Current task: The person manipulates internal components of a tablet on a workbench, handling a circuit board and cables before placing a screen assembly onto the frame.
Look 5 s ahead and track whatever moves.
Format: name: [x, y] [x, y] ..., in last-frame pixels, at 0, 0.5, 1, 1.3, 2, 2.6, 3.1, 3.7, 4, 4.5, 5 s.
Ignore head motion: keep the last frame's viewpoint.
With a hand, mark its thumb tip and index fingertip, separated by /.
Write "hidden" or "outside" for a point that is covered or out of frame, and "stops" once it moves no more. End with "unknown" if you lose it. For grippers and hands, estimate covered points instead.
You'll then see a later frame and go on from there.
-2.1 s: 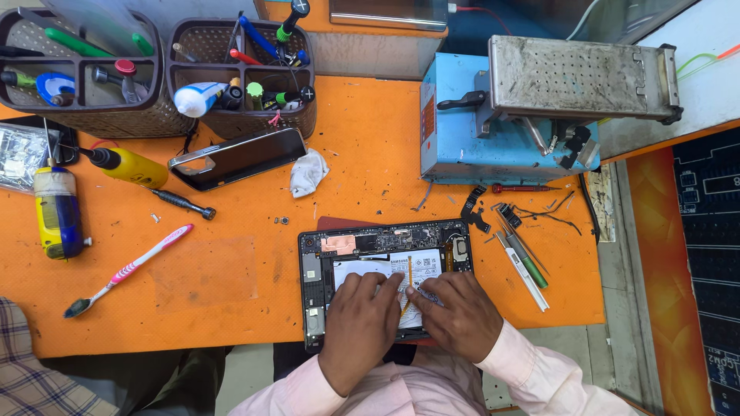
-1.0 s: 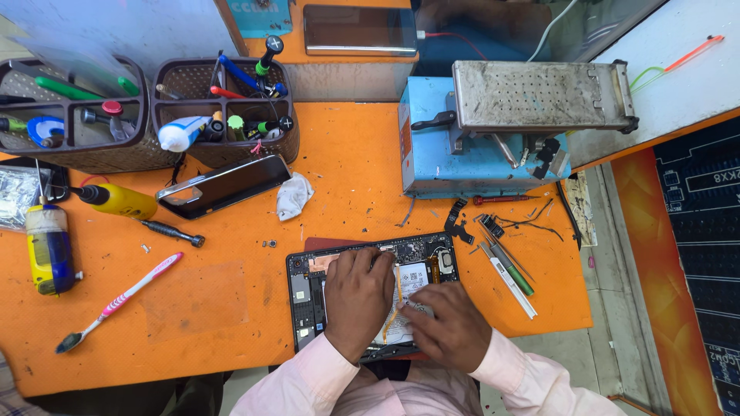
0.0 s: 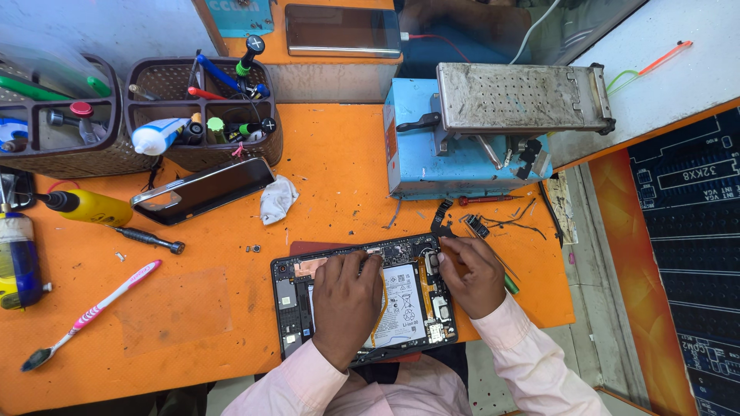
left hand: [376, 274]/[376, 258] [378, 273]/[376, 257] [379, 277]/[375, 258] [374, 282]/[369, 259] [352, 296]/[341, 266] [351, 297]/[341, 264] [350, 298]/[341, 264] [350, 297]/[340, 264] [349, 299]/[339, 264] [310, 308]/[280, 275] [302, 308]/[284, 276]
right hand: [442, 258]/[443, 241] [443, 255]/[447, 253] [432, 268]/[423, 245] [414, 278]/[397, 251] [400, 286]/[381, 254] [381, 280]/[360, 254] [375, 281]/[359, 255] [375, 280]/[357, 254] [377, 280]/[358, 254] [325, 299]/[302, 271] [331, 297]/[305, 270]

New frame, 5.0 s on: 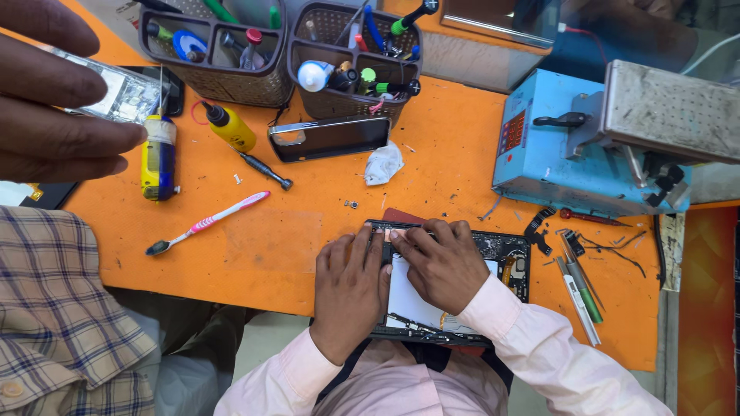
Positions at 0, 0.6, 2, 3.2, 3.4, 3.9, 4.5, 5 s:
left hand: [389, 269]/[379, 233] [388, 275]/[390, 237] [430, 266]/[423, 236] [433, 272]/[431, 236] [434, 260]/[433, 226] [428, 293]/[423, 257] [436, 279]/[430, 243] [435, 277]/[430, 243]
right hand: [413, 267]/[396, 234] [447, 258]/[432, 233] [490, 289]/[488, 267] [476, 273]/[471, 251] [476, 259]/[475, 238] [465, 292]/[463, 269] [474, 274]/[469, 257] [471, 270]/[466, 254]

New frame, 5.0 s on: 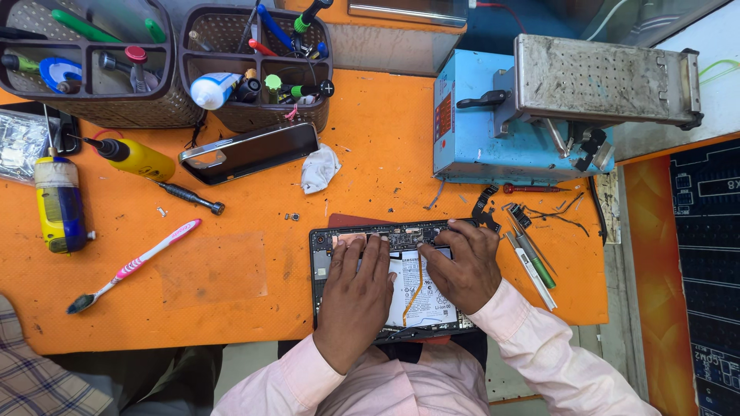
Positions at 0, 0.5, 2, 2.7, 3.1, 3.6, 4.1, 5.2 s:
left hand: [393, 275]/[382, 242] [429, 282]/[420, 237] [448, 281]/[430, 235] [448, 280]/[430, 234] [450, 279]/[436, 233] [456, 285]/[444, 233] stops
right hand: [430, 260]/[421, 246] [429, 264]/[427, 237] [475, 248]/[467, 227] [484, 247]/[476, 224] [479, 246]/[473, 223] [473, 250]/[465, 224] [467, 249]/[472, 240] [461, 245]/[458, 229]

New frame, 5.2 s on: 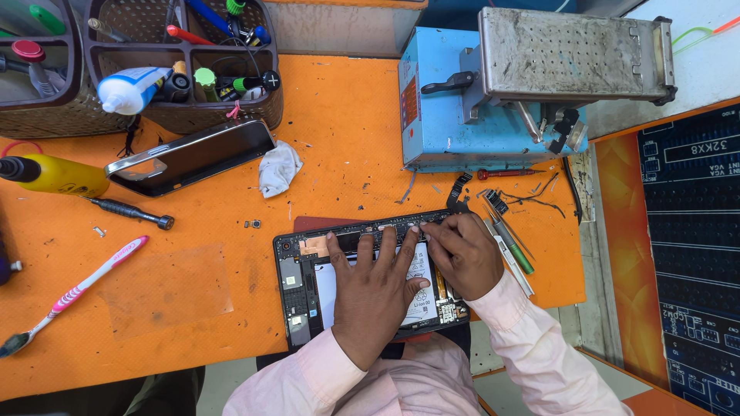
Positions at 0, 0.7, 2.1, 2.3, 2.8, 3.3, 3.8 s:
left hand: [425, 282]/[411, 228] [426, 283]/[411, 228] [365, 305]/[349, 267] [365, 305]/[348, 266] [369, 307]/[354, 265] stops
right hand: [432, 240]/[428, 224] [434, 248]/[430, 224] [413, 270]/[407, 248] [400, 281]/[388, 258] [389, 286]/[372, 261] [385, 278]/[370, 251] [385, 276]/[368, 249]

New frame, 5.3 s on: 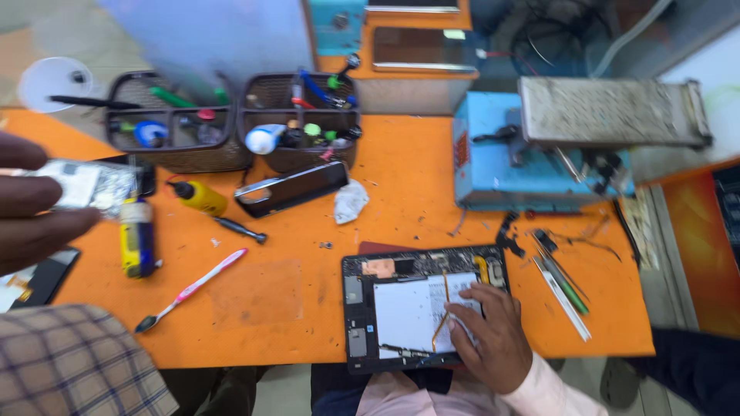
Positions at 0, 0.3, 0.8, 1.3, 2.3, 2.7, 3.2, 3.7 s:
left hand: [305, 356]/[287, 323] [302, 354]/[284, 323] [359, 351]/[342, 322] [360, 338]/[347, 324] [360, 316]/[347, 296] [350, 331]/[334, 313] [162, 311]/[164, 287] [75, 369]/[77, 347]
right hand: [457, 324]/[454, 304] [496, 318]/[498, 295] [513, 323]/[512, 304] [512, 332]/[505, 323] [517, 351]/[516, 334] [505, 309]/[510, 296] [503, 285]/[509, 267] [492, 277]/[493, 259]

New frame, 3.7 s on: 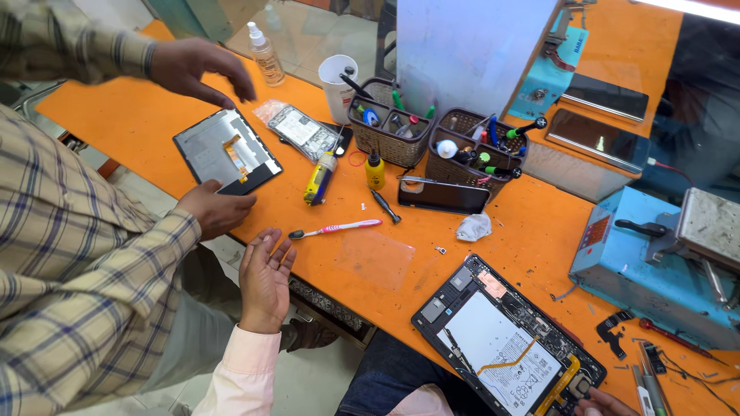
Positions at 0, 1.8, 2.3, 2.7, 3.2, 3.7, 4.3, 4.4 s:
tablet screen assembly with orange flex cable: [228, 155] [269, 263] [306, 305] [384, 316] [476, 338] [432, 322] [441, 320] [447, 320]
left hand: [266, 240]/[269, 230] [141, 221]/[213, 235] [239, 302]/[257, 282] [344, 335]/[351, 318] [464, 371]/[469, 349] [437, 371]/[430, 351] [443, 364]/[435, 343] [447, 364]/[438, 342]
right hand: [576, 381]/[582, 367] [472, 383]/[467, 371] [402, 338]/[382, 326] [506, 329]/[485, 316] [570, 406]/[571, 373] [541, 386]/[548, 357] [540, 373]/[545, 351] [537, 371]/[544, 351]

